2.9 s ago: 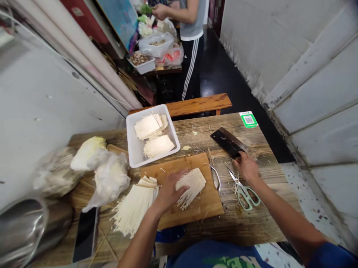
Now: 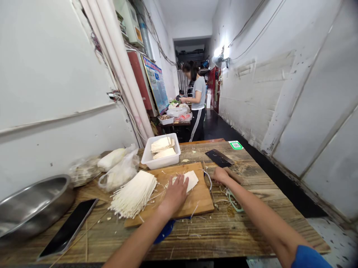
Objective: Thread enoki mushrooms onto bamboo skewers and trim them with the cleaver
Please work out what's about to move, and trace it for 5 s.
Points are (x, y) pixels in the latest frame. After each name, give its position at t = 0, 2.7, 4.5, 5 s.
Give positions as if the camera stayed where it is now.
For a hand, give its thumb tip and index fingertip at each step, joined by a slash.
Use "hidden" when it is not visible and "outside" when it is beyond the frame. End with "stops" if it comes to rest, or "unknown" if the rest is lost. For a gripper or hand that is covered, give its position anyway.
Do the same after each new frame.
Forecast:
large bunch of enoki mushrooms: (135, 194) hidden (176, 192) (176, 192)
bundle of bamboo skewers: hidden hidden (92, 184) (98, 191)

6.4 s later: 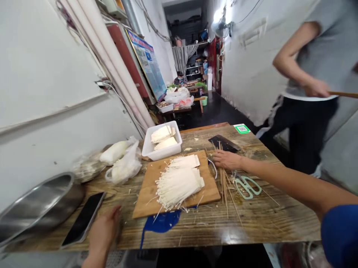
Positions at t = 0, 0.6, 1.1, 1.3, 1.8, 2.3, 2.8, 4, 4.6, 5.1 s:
thin fan of enoki mushrooms: hidden hidden hidden hidden hidden (173, 181) (127, 165) (163, 238) stops
bundle of bamboo skewers: (224, 177) (212, 177) stops
single bamboo skewer: hidden hidden hidden hidden hidden hidden (189, 172) (189, 218) (192, 219) (193, 219)
left hand: (119, 208)/(122, 207) (218, 224)/(223, 211) (200, 192)/(192, 166) (198, 190)/(193, 165) (197, 189)/(194, 168) (180, 179)/(185, 165) (125, 157)/(128, 150) (164, 224)/(169, 218) (166, 227)/(172, 221) (167, 228)/(172, 224)
right hand: (218, 166)/(220, 167) (218, 226)/(206, 209) (231, 204)/(225, 204) (231, 206)/(225, 205) (230, 207)/(224, 206) (230, 206)/(225, 205) (206, 182)/(199, 178) (228, 221)/(201, 218) (233, 226)/(204, 220) (238, 225)/(206, 222)

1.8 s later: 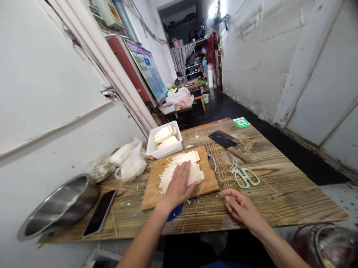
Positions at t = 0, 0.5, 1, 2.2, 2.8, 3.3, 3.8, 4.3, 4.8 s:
thin fan of enoki mushrooms: hidden (172, 174) (130, 162) (162, 220) (163, 221) (163, 222) (164, 225) stops
single bamboo skewer: hidden hidden (184, 164) (184, 202) (186, 203) (188, 204) (190, 207) stops
left hand: (195, 181)/(191, 162) (180, 173)/(183, 160) (127, 155)/(130, 148) (162, 208)/(167, 204) (163, 210)/(170, 206) (164, 211)/(170, 209) (168, 215)/(171, 209) (168, 213)/(170, 210) (169, 214)/(171, 212)
right hand: (224, 194)/(220, 195) (224, 192)/(221, 193) (199, 171)/(194, 169) (218, 204)/(194, 202) (222, 208)/(196, 203) (227, 207)/(198, 205) (229, 211)/(200, 207) stops

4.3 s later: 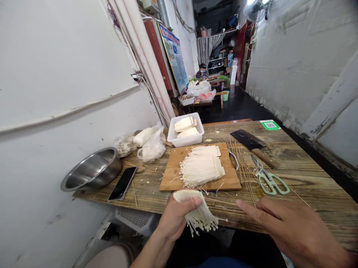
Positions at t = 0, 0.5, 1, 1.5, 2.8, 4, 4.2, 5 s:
thin fan of enoki mushrooms: (197, 209) (197, 210) (196, 211) (198, 212) (204, 215) (211, 216) (212, 212) (214, 216)
single bamboo skewer: (223, 201) (222, 202) (223, 202) (224, 203) (224, 205) (228, 206) (230, 201) (232, 206)
left hand: (202, 200)/(199, 198) (203, 201)/(201, 199) (204, 203)/(202, 200) (204, 204)/(202, 201) (213, 211)/(209, 207) (218, 212)/(219, 210) (216, 209)/(218, 199) (215, 210)/(218, 205)
right hand: (269, 216)/(237, 203) (269, 215)/(237, 204) (268, 217)/(237, 205) (267, 216)/(238, 205) (260, 214)/(233, 207) stops

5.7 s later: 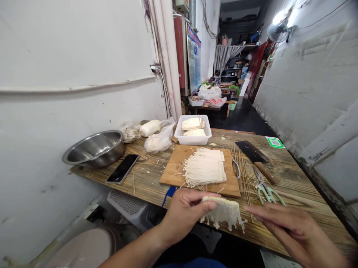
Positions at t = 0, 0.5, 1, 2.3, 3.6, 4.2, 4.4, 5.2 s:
thin fan of enoki mushrooms: (223, 210) (225, 217) (224, 219) (230, 223) (227, 227) (229, 229) (229, 231) (231, 233)
single bamboo skewer: (242, 206) (243, 209) (242, 207) (251, 210) (248, 208) (250, 208) stops
left hand: (217, 204)/(221, 199) (222, 209)/(226, 202) (221, 209)/(225, 202) (222, 206)/(229, 213) (219, 205)/(225, 226) (221, 208)/(231, 223) (220, 209)/(232, 221) (223, 211)/(233, 229)
right hand: (264, 220)/(243, 205) (266, 222)/(244, 212) (258, 219)/(242, 211) (266, 221)/(248, 208) (264, 218)/(243, 207) (265, 219)/(245, 208) (268, 222)/(246, 209) (261, 222)/(248, 212)

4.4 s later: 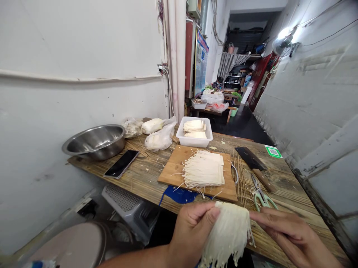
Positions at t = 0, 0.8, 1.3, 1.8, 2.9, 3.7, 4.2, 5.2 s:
thin fan of enoki mushrooms: (229, 232) (230, 233) (230, 217) (227, 216) (219, 215) (226, 213) (221, 208) (210, 191)
single bamboo skewer: (249, 213) (251, 213) (245, 205) (243, 209) (235, 210) (235, 206) (234, 201) (229, 188)
left hand: (222, 208)/(232, 222) (225, 211)/(233, 230) (226, 214)/(233, 210) (218, 205)/(224, 204) (222, 207)/(218, 208) (230, 214)/(233, 200) (219, 198)/(217, 200) (208, 187)/(208, 173)
right hand: (266, 226)/(246, 211) (259, 225)/(247, 215) (247, 212)/(238, 210) (247, 222)/(233, 211) (245, 217)/(232, 216) (245, 212)/(232, 213) (244, 208)/(233, 205) (239, 193)/(228, 192)

